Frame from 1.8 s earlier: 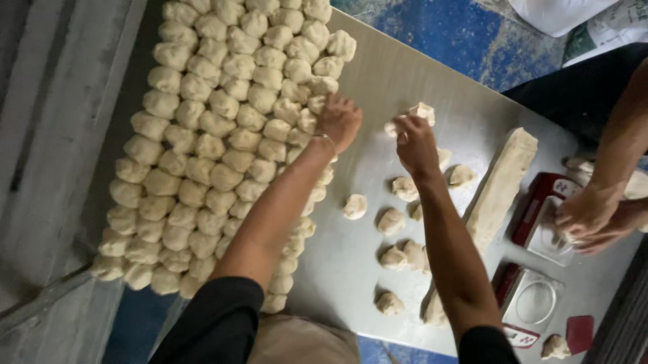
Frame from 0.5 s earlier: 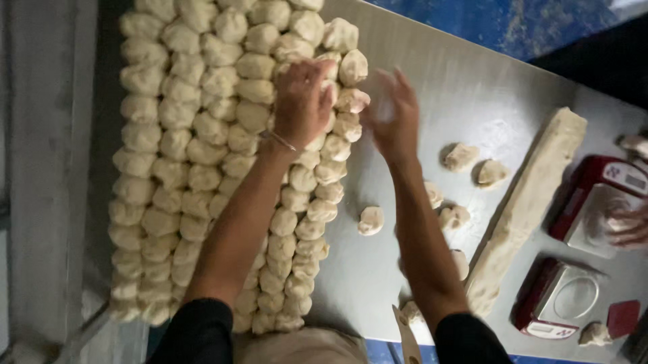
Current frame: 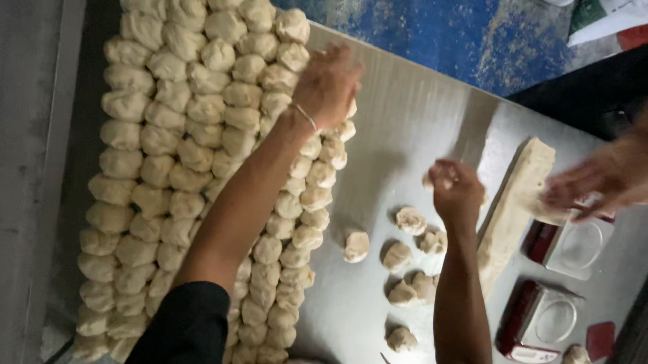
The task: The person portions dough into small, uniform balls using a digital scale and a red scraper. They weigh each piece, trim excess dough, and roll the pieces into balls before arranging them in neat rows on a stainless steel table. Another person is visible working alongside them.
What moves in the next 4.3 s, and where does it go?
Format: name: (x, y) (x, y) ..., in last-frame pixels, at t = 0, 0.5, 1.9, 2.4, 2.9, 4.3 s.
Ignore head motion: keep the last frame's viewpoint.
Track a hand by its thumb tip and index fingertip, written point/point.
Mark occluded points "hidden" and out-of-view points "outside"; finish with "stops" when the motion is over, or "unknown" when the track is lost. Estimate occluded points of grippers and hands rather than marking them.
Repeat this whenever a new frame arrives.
dough ball: (435, 177) (332, 53) hidden hidden hidden hidden
dough ball: (479, 187) (479, 187) (456, 184) (309, 43) hidden hidden
dough ball: hidden (447, 182) (340, 78) hidden hidden hidden
dough ball: (410, 219) (410, 219) (410, 219) (396, 211) (383, 202) hidden
dough ball: (433, 241) (433, 241) (433, 241) (405, 225) (392, 217) hidden
dough ball: (355, 246) (355, 246) (355, 246) (355, 246) (355, 246) (292, 331)
dough ball: (397, 256) (397, 256) (397, 256) (397, 256) (397, 256) (313, 334)
left hand: (349, 95)/(348, 92) (309, 68)/(310, 31) (345, 86)/(341, 73) (331, 36)/(325, 29) (338, 153)/(339, 126) (313, 326)/(282, 294)
right hand: (435, 164)/(439, 157) (366, 72)/(367, 46) (456, 195)/(470, 180) (377, 72)/(389, 33) (382, 218)/(390, 189) (343, 317)/(356, 286)

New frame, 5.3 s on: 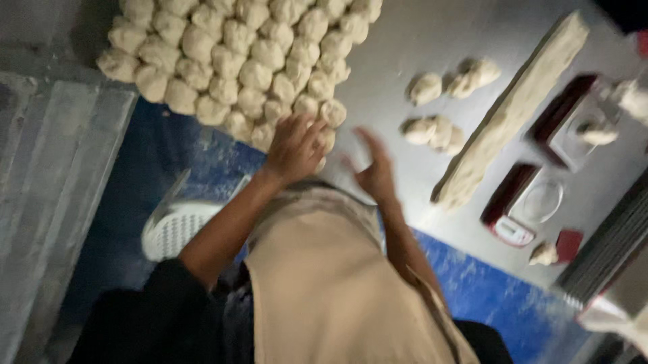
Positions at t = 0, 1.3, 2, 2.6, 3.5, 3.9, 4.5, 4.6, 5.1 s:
dough ball: (417, 130) (314, 109) hidden hidden hidden hidden hidden hidden hidden
dough ball: (425, 88) (425, 88) (399, 110) (327, 106) hidden hidden hidden hidden hidden
dough ball: (463, 84) (463, 84) (463, 84) (421, 74) (354, 72) hidden hidden hidden hidden
dough ball: (483, 72) (483, 72) (483, 72) (483, 72) (483, 72) (465, 80) (371, 68) (371, 68) hidden
dough ball: (398, 170) (398, 170) (398, 170) (398, 170) (398, 170) (398, 170) (398, 170) (398, 170) (356, 70)
left hand: (319, 141)/(320, 114) (320, 132)/(320, 105) (331, 99)/(333, 87) (333, 119)/(341, 86) (344, 83)/(339, 42) (344, 60)/(353, 24) (343, 109)/(350, 94) (342, 101)/(350, 85) (357, 97)/(362, 80)
right hand: (349, 147)/(361, 124) (420, 144)/(428, 128) (409, 106)/(398, 98) (402, 96)/(418, 78) (523, 123)/(549, 125) (424, 91)/(454, 74) (389, 116)/(410, 93) (403, 144)/(419, 128) (488, 143)/(519, 131)

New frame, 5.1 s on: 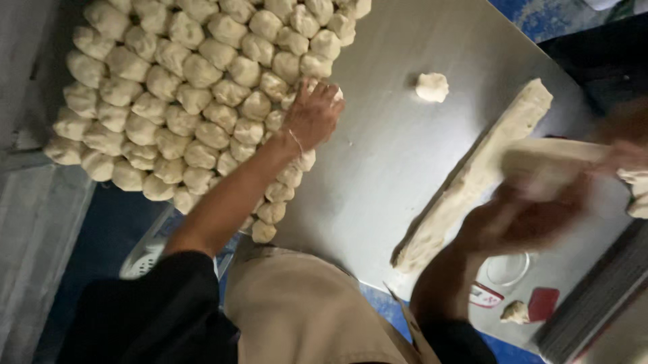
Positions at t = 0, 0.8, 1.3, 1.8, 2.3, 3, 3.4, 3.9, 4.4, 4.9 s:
red dough scraper: (543, 304) (543, 304) (543, 304) (543, 304) (543, 304) (571, 312) (574, 335) (530, 287) outside (393, 277)
irregular dough piece: (514, 312) (514, 312) (514, 312) (514, 312) (514, 312) (572, 323) (486, 274) stops
dough ball: (431, 87) (343, 88) (360, 64) hidden hidden hidden hidden hidden hidden hidden
left hand: (332, 119)/(337, 103) (340, 117)/(349, 93) (355, 92)/(364, 60) (373, 72)/(384, 50) (412, 295)/(417, 285) (514, 288)/(523, 282) (464, 265)/(460, 244) (409, 266)/(406, 262) (409, 261)/(409, 260) (352, 251)/(351, 250)
right hand: (453, 164)/(480, 152) (529, 107)/(542, 94) (413, 128)/(418, 125) (438, 254)/(441, 253) (517, 333)/(522, 334) (514, 275)/(531, 272) (508, 283)/(524, 281) (505, 249)/(522, 243) (560, 320)/(577, 316) (402, 287)/(402, 276)

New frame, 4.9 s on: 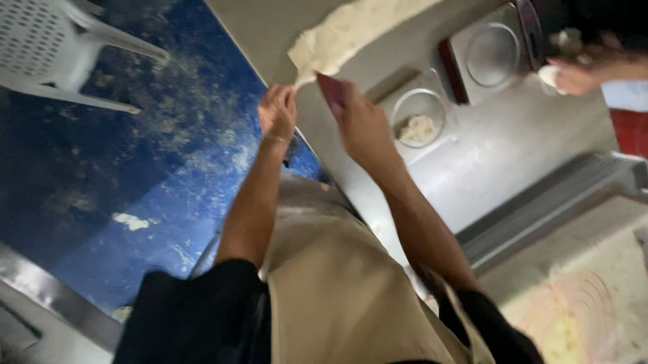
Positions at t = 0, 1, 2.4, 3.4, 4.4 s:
red dough scraper: (333, 95) (445, 243) (462, 179) (443, 191) (446, 197)
small dough ball: hidden (451, 179) (472, 126) stops
left hand: (296, 90)/(294, 88) (439, 172)/(451, 168) (439, 170)/(448, 161) (422, 175)/(432, 167) (422, 169)/(427, 165)
right hand: (340, 109)/(344, 91) (433, 237)/(451, 233) (454, 167)/(471, 159) (437, 179)/(459, 168) (436, 186)/(454, 178)

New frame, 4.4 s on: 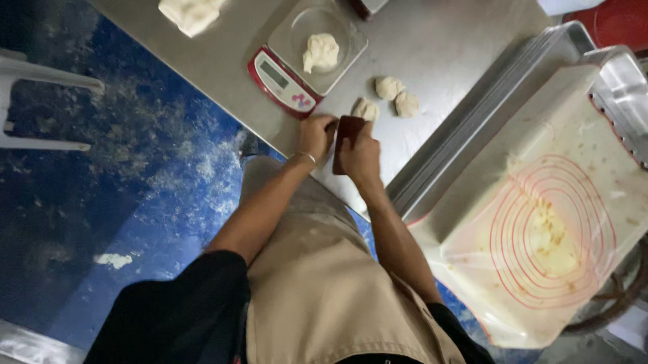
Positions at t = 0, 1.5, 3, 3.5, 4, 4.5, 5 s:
red dough scraper: (348, 144) (339, 155) (412, 150) stops
small dough ball: (364, 109) (364, 109) (364, 109) (406, 118) (413, 74) (432, 60) (432, 60)
dough trimming: hidden hidden (375, 104) (409, 158) (422, 167) (408, 171) (394, 100)
left hand: (332, 125)/(337, 120) (308, 148)/(302, 154) (245, 121)/(246, 133) (395, 127)/(395, 109) (403, 110)/(395, 69) (411, 176)/(416, 163) (408, 98)/(407, 96)
right hand: (347, 139)/(364, 129) (304, 153)/(304, 139) (358, 116)/(386, 101) (414, 160)/(414, 154) (428, 166)/(425, 164) (409, 170)/(407, 164) (438, 98)/(437, 103)

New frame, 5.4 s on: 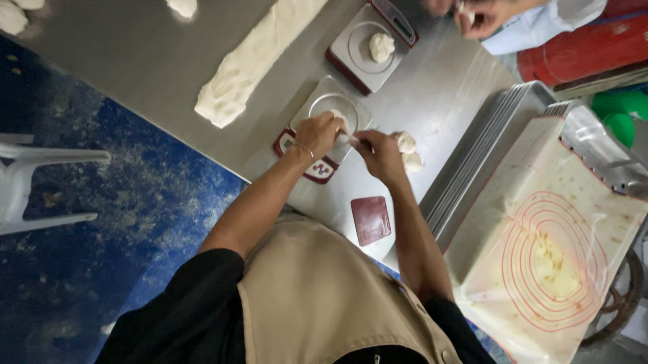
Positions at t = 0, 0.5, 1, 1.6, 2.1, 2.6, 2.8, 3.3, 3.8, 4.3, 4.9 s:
red dough scraper: (371, 219) (371, 219) (371, 219) (371, 219) (371, 219) (371, 219) (371, 219) (371, 219) (371, 219) (371, 219) (318, 200)
small dough ball: (337, 120) (322, 120) (322, 120) (301, 121) (286, 130) (286, 130) (286, 130) (303, 74) (43, 49) stops
small dough ball: (404, 143) (404, 143) (404, 143) (404, 143) (404, 143) (404, 143) (404, 143) (404, 143) (404, 143) (234, 121) (260, 103)
dough trimming: (345, 136) (332, 214) (278, 215) (315, 134) (308, 217) (281, 211) (269, 199) (221, 217) (202, 236) (209, 246) (300, 175)
left hand: (342, 128)/(343, 125) (343, 223)/(345, 200) (288, 203)/(287, 201) (307, 134)/(316, 125) (318, 225)/(320, 207) (291, 208)/(290, 205) (279, 191)/(277, 189) (231, 208)/(227, 201) (210, 239)/(210, 232) (211, 235)/(213, 232) (305, 177)/(305, 166)
right hand: (356, 145)/(358, 140) (353, 211)/(343, 210) (334, 184)/(331, 176) (337, 156)/(336, 156) (324, 213)/(316, 214) (300, 204)/(298, 205) (289, 185)/(293, 182) (328, 87)/(333, 81) (270, 113)/(280, 91) (247, 142)/(239, 118) (309, 191)/(331, 182)

